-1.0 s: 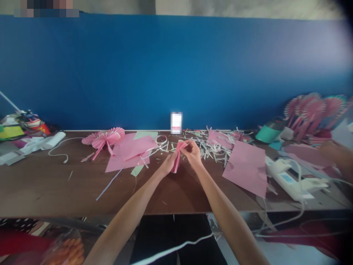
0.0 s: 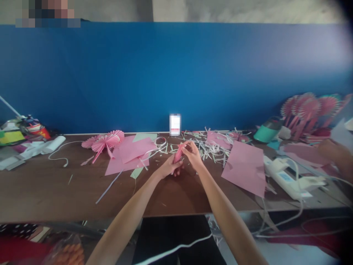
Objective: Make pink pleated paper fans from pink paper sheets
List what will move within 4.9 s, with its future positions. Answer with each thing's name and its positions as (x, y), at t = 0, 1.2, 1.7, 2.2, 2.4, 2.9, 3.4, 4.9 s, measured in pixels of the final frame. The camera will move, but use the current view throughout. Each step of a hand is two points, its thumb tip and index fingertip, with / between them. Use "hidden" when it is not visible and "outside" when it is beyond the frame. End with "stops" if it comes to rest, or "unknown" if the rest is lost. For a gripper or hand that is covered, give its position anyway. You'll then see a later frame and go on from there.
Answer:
pink pleated paper fan: (178, 156) (179, 155) (179, 155) (175, 153) (175, 153) (175, 153) (177, 153) (180, 148)
left hand: (184, 162)/(183, 157) (181, 158)/(178, 166) (180, 156)/(180, 160) (171, 156)/(174, 156) (173, 156)/(174, 156) (175, 154)/(173, 156) (175, 155)/(174, 157) (175, 155)/(176, 160)
right hand: (183, 148)/(185, 146) (182, 148)/(181, 149) (182, 148)/(181, 152) (179, 150)/(177, 150) (177, 152)/(177, 152) (178, 152)/(177, 152) (182, 149)/(182, 149) (179, 151)/(181, 148)

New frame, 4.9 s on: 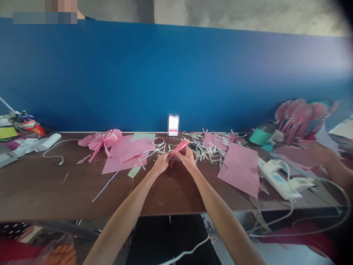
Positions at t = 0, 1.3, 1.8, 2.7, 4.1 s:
pink pleated paper fan: (178, 149) (178, 152) (175, 158) (174, 153) (173, 158)
left hand: (173, 155)/(173, 160) (174, 155)/(174, 160) (177, 156)/(181, 160) (175, 155)/(175, 149) (174, 154)/(180, 160)
right hand: (176, 151)/(178, 148) (180, 147)/(177, 151) (182, 146)/(178, 149) (180, 149)/(179, 148) (174, 153)/(176, 151)

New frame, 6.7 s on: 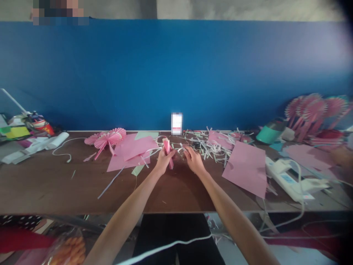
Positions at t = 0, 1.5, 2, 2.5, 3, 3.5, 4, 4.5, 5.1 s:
pink pleated paper fan: (168, 152) (170, 158) (169, 144) (175, 148) (176, 148) (177, 151) (177, 151) (178, 151) (176, 148)
left hand: (175, 150)/(172, 150) (171, 147)/(174, 150) (165, 146)/(161, 145) (170, 148)/(169, 147) (170, 149)/(168, 147) (175, 151)/(177, 148) (174, 152)/(179, 151) (177, 153)/(180, 151) (167, 147)/(169, 145)
right hand: (185, 152)/(182, 147) (182, 155)/(179, 151) (189, 150)/(187, 147) (186, 149)/(186, 148) (186, 150)/(185, 151) (181, 153)/(181, 155) stops

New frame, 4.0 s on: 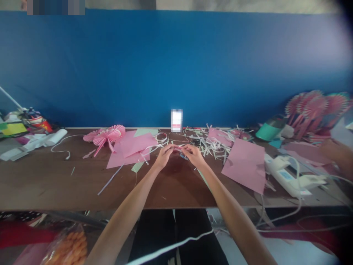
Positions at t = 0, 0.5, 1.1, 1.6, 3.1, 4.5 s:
left hand: (174, 148)/(179, 147) (177, 150)/(181, 147) (168, 144)/(169, 142) (165, 143)/(167, 141) (172, 147)/(174, 150) (171, 148)/(172, 146)
right hand: (183, 149)/(182, 152) (182, 149)/(182, 153) (184, 149)/(183, 150) (191, 145)/(189, 147) (187, 149)/(189, 153) (192, 145)/(187, 148)

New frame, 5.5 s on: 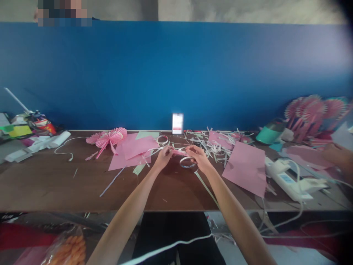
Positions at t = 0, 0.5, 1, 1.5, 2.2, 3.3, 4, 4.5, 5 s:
roll of double-sided tape: (188, 163) (188, 163) (188, 163) (188, 161) (196, 157) (200, 153) (198, 153) (196, 154) (190, 155)
left hand: (174, 151)/(175, 150) (178, 153)/(179, 150) (180, 155)/(181, 151) (176, 151)/(178, 150) (171, 150)/(172, 149) (170, 147)/(171, 146) (169, 148)/(170, 144) (176, 157)/(178, 159) (175, 158)/(179, 157)
right hand: (188, 151)/(188, 151) (184, 153)/(184, 150) (185, 152)/(184, 151) (187, 150)/(185, 150) (193, 152)/(191, 155) (196, 151)/(196, 150) (195, 151)/(192, 152) (193, 152)/(191, 152) (187, 154)/(184, 153)

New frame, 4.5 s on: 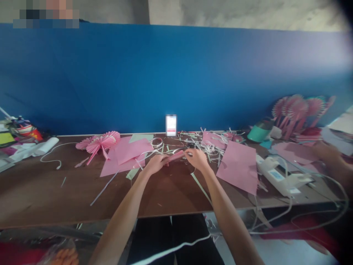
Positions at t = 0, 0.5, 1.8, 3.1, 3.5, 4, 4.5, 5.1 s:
pink pleated paper fan: (174, 157) (172, 157) (163, 161) (157, 163) (157, 162) (158, 163) (160, 165) (165, 170)
roll of double-sided tape: (190, 155) (184, 156) (184, 155) (181, 156) stops
left hand: (170, 159)/(172, 161) (169, 160)/(173, 159) (175, 156)/(172, 161) (160, 147)/(162, 149) (158, 146)/(162, 149) (157, 145)/(162, 150) (166, 150)/(167, 154) (175, 158)/(176, 160)
right hand: (187, 153)/(185, 154) (181, 156)/(178, 155) (177, 158)/(175, 157) (177, 158)/(176, 155) (178, 158)/(175, 155) (180, 160)/(179, 157) (180, 155)/(178, 153) (175, 155)/(175, 157)

